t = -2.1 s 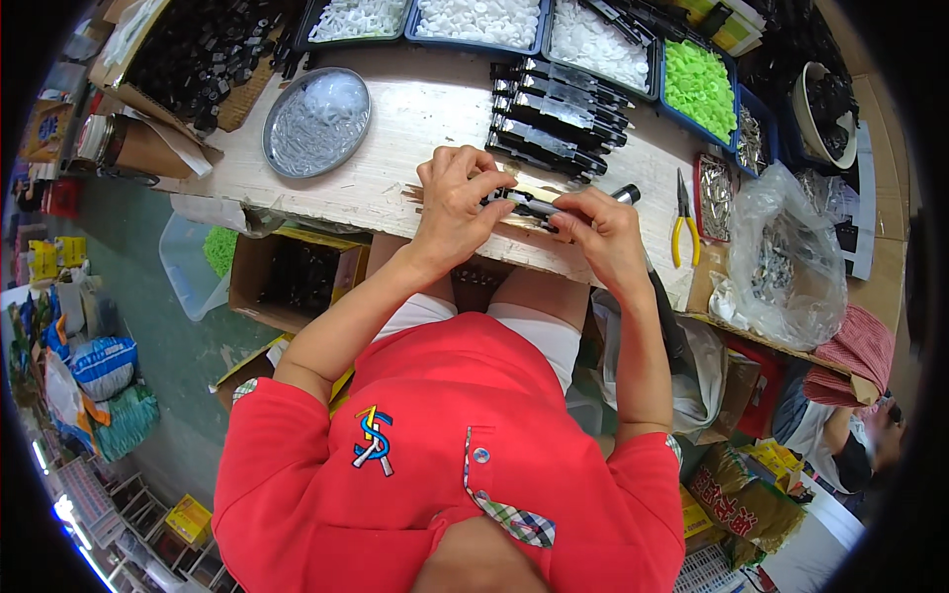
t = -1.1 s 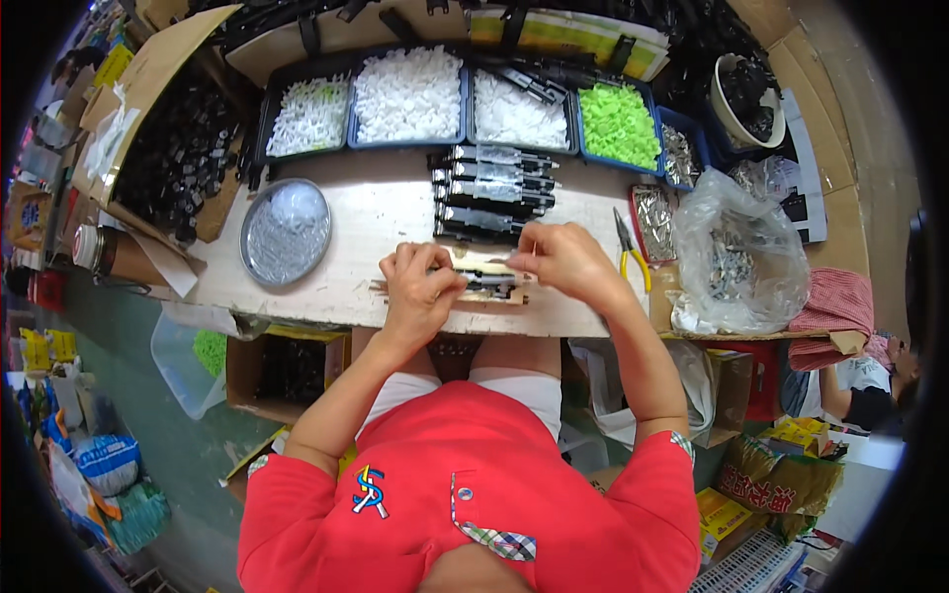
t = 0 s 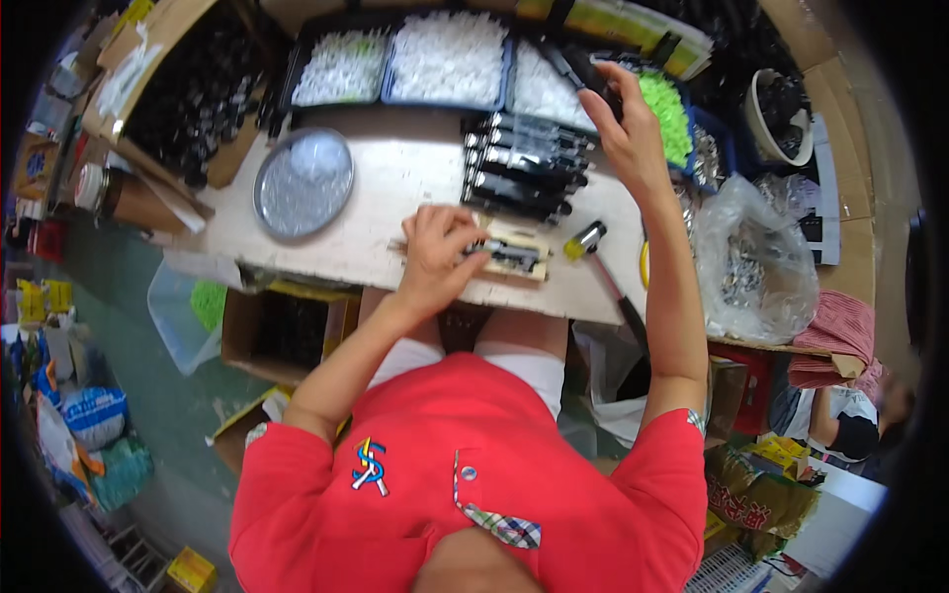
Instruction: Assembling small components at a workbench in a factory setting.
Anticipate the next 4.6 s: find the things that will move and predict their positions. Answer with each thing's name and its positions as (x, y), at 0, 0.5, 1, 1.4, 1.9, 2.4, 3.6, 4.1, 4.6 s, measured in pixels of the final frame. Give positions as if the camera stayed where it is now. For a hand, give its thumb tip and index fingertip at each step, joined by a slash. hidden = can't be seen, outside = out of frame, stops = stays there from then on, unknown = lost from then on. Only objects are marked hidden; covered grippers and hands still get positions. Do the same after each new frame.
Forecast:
yellow and black mallet: (612, 285) (612, 285) (612, 285) (613, 289) (582, 281) (572, 287) (507, 229) (639, 282) (627, 279)
black plastic housing with mechanism: (498, 254) (469, 244) (472, 247) (495, 249) (495, 247) (492, 251) (477, 245) (498, 248) (547, 129)
black plastic cover: (596, 86) (471, 240) (471, 240) (495, 244) (495, 242) (492, 246) (475, 238) (497, 244) (547, 126)
open black plastic housing: hidden hidden hidden hidden hidden hidden hidden (598, 94) (613, 107)
left hand: (482, 259)/(482, 240) (445, 256)/(443, 210) (452, 252)/(466, 226) (448, 256)/(486, 244) (446, 251)/(480, 246) (451, 249)/(484, 233) (483, 298)/(498, 269) (469, 248)/(490, 234) (530, 129)/(552, 119)
right hand: (581, 99)/(596, 78) (484, 258)/(480, 232) (491, 257)/(489, 229) (604, 279)/(609, 264) (567, 283)/(569, 261) (555, 277)/(563, 270) (494, 227)/(497, 219) (621, 257)/(626, 245) (623, 140)/(616, 129)

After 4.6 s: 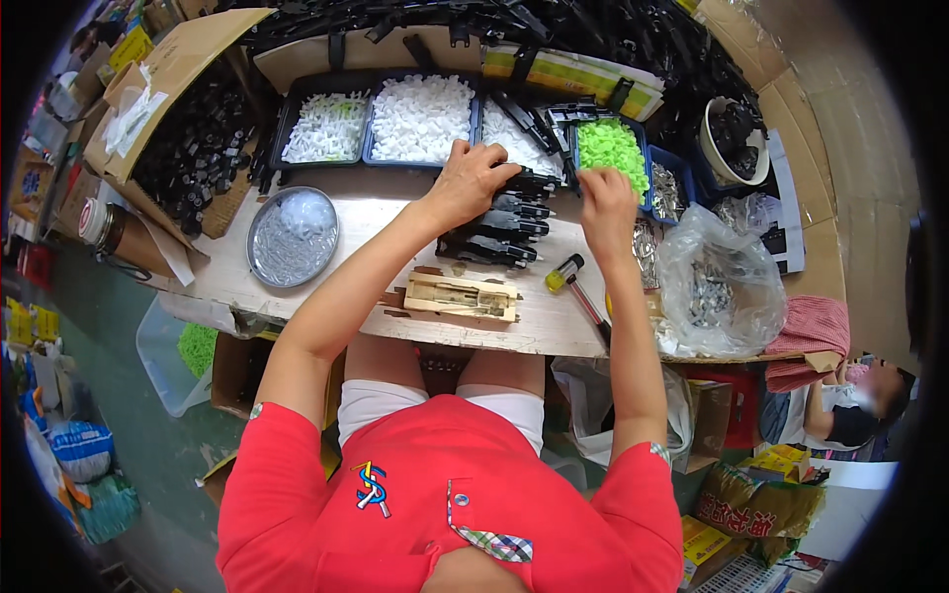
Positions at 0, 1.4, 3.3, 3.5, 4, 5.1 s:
open black plastic housing: (574, 156) (465, 292) stops
left hand: (498, 182)/(518, 172) (233, 215)/(232, 213) (417, 147)/(407, 138) (425, 133)/(414, 118) (431, 115)/(416, 110) (433, 224)/(437, 212)
right hand: (584, 186)/(578, 176) (450, 316)/(441, 282) (634, 242)/(633, 233) (639, 253)/(641, 248) (636, 242)/(637, 242) (625, 247)/(624, 244)

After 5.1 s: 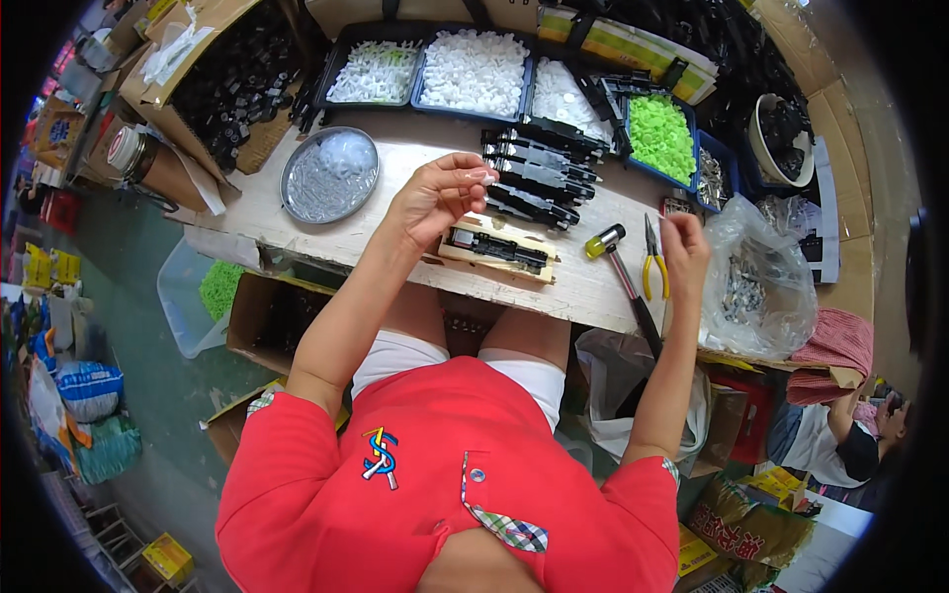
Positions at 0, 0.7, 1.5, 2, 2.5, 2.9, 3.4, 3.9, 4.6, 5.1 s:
small white plastic part: (488, 176) (499, 224) (493, 226) (488, 225) (487, 222) hidden hidden hidden hidden hidden
small white plastic gear: hidden hidden hidden hidden hidden hidden hidden hidden (554, 84) (520, 252)
left hand: (474, 172)/(480, 160) (488, 219)/(493, 205) (480, 224)/(485, 211) (487, 233)/(496, 210) (483, 229)/(488, 204) (467, 238)/(472, 220) (479, 243)/(471, 229) (535, 97)/(549, 94) (563, 82)/(560, 85) (517, 252)/(526, 245)
right hand: (666, 224)/(664, 221) (522, 234)/(523, 227) (515, 233)/(516, 226) (502, 219)/(502, 215) (501, 227)/(507, 221) (491, 243)/(490, 238) (607, 209)/(608, 205) (675, 234)/(677, 229) (686, 228)/(687, 222) (541, 238)/(541, 227)

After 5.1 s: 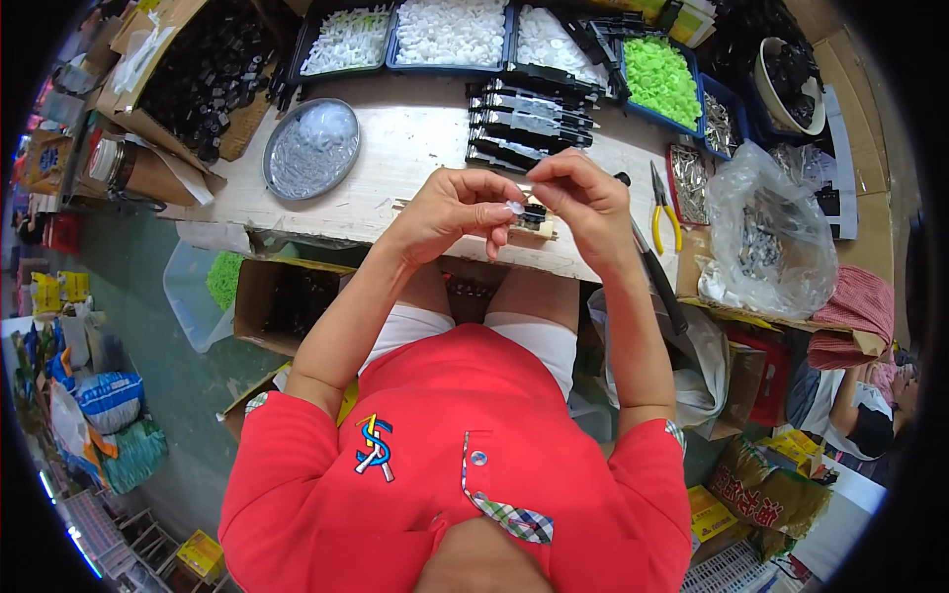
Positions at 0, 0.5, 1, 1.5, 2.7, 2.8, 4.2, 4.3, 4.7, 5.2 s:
open black plastic housing: (504, 209) (504, 209) (482, 204) (484, 205) (471, 214) (471, 214) hidden hidden hidden hidden
left hand: (510, 209)/(520, 201) (488, 192)/(498, 188) (474, 209)/(475, 182) (477, 219)/(483, 194) (635, 115)/(638, 105) (634, 114)/(638, 104) (521, 231)/(530, 215) (521, 225)/(524, 207) (499, 223)/(504, 212) (499, 224)/(498, 206)
right hand: (536, 193)/(535, 180) (517, 195)/(513, 180) (509, 210)/(510, 204) (496, 217)/(494, 208) (685, 192)/(685, 192) (685, 192)/(684, 191) (536, 205)/(536, 205) (532, 203)/(530, 203) (521, 206)/(510, 206) (516, 218)/(519, 209)

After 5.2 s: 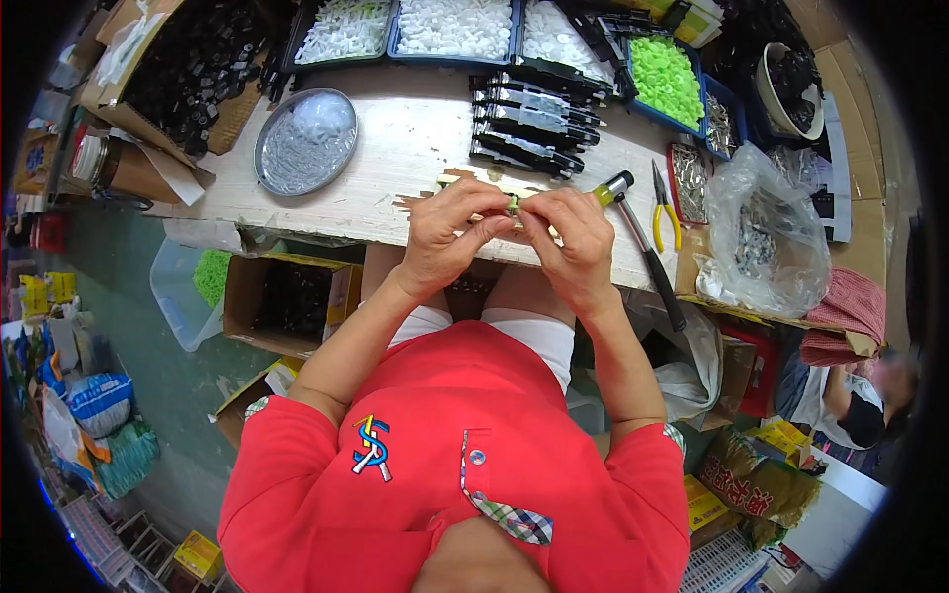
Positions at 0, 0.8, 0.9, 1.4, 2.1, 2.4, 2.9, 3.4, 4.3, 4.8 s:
small green plastic gear: (513, 206) (495, 197) (494, 197) (491, 199) (491, 199) (491, 199) (491, 199) (491, 199) (491, 199) hidden
thin white plastic plunger: hidden hidden hidden hidden hidden hidden (328, 12) (316, 93) (317, 124) (425, 160)
small silver metal piece: hidden hidden hidden hidden hidden hidden hidden hidden (655, 179) (460, 171)
left hand: (506, 220)/(506, 202) (484, 211)/(485, 201) (484, 211)/(485, 203) (487, 208)/(487, 196) (490, 197)/(487, 189) (343, 36)/(338, 33) (332, 13)/(332, 13) (308, 90)/(309, 83) (317, 131)/(315, 125) (403, 156)/(411, 147)
right hand: (524, 214)/(527, 206) (508, 207)/(511, 202) (507, 209)/(510, 204) (563, 184)/(561, 176) (741, 245)/(748, 232) (745, 245)/(753, 238) (749, 239)/(756, 239) (763, 234)/(771, 230) (659, 195)/(662, 179) (477, 189)/(480, 174)

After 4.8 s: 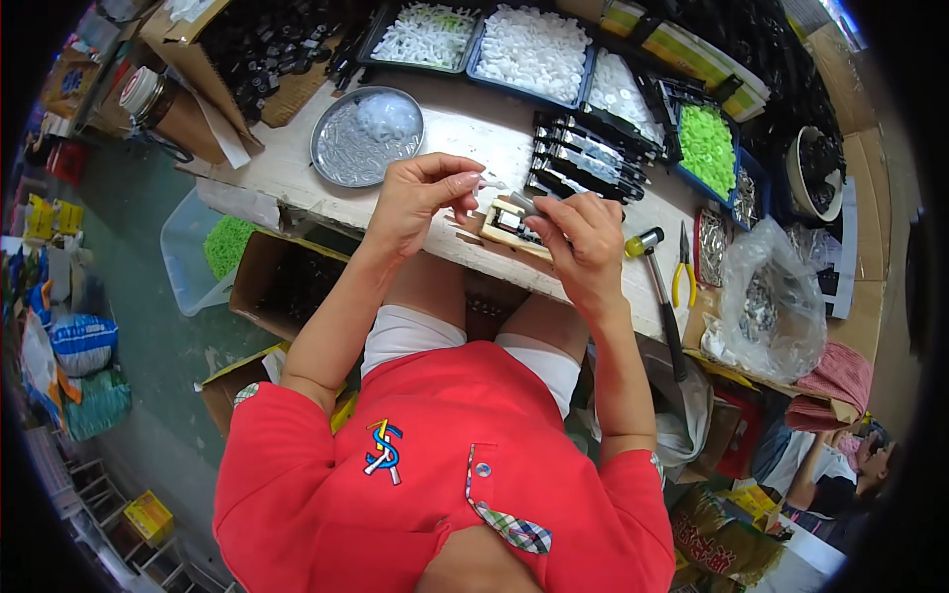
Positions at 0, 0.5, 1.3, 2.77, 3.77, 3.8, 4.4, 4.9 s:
open black plastic housing: (534, 231) (534, 231) (556, 244) (551, 243) (551, 245) (552, 245) (550, 239) (547, 234)
black plastic cover: hidden hidden (643, 91) (643, 91) (643, 91) (643, 91) (628, 107) (611, 193)
thin white plastic plunger: (491, 184) (501, 204) hidden hidden hidden hidden hidden hidden
small silver metal piece: (522, 202) (525, 213) (577, 249) (568, 245) stops
left hand: (471, 176)/(479, 169) (497, 192)/(503, 188) (534, 243)/(540, 223) (536, 243)/(537, 236) (533, 244)/(533, 241) (532, 245)/(532, 243) unknown
right hand: (534, 222)/(541, 209) (543, 228)/(547, 214) (590, 258)/(592, 257) (582, 245)/(587, 251) (577, 250)/(587, 258) (576, 250)/(587, 259) (663, 120)/(668, 110) (599, 206)/(611, 175)

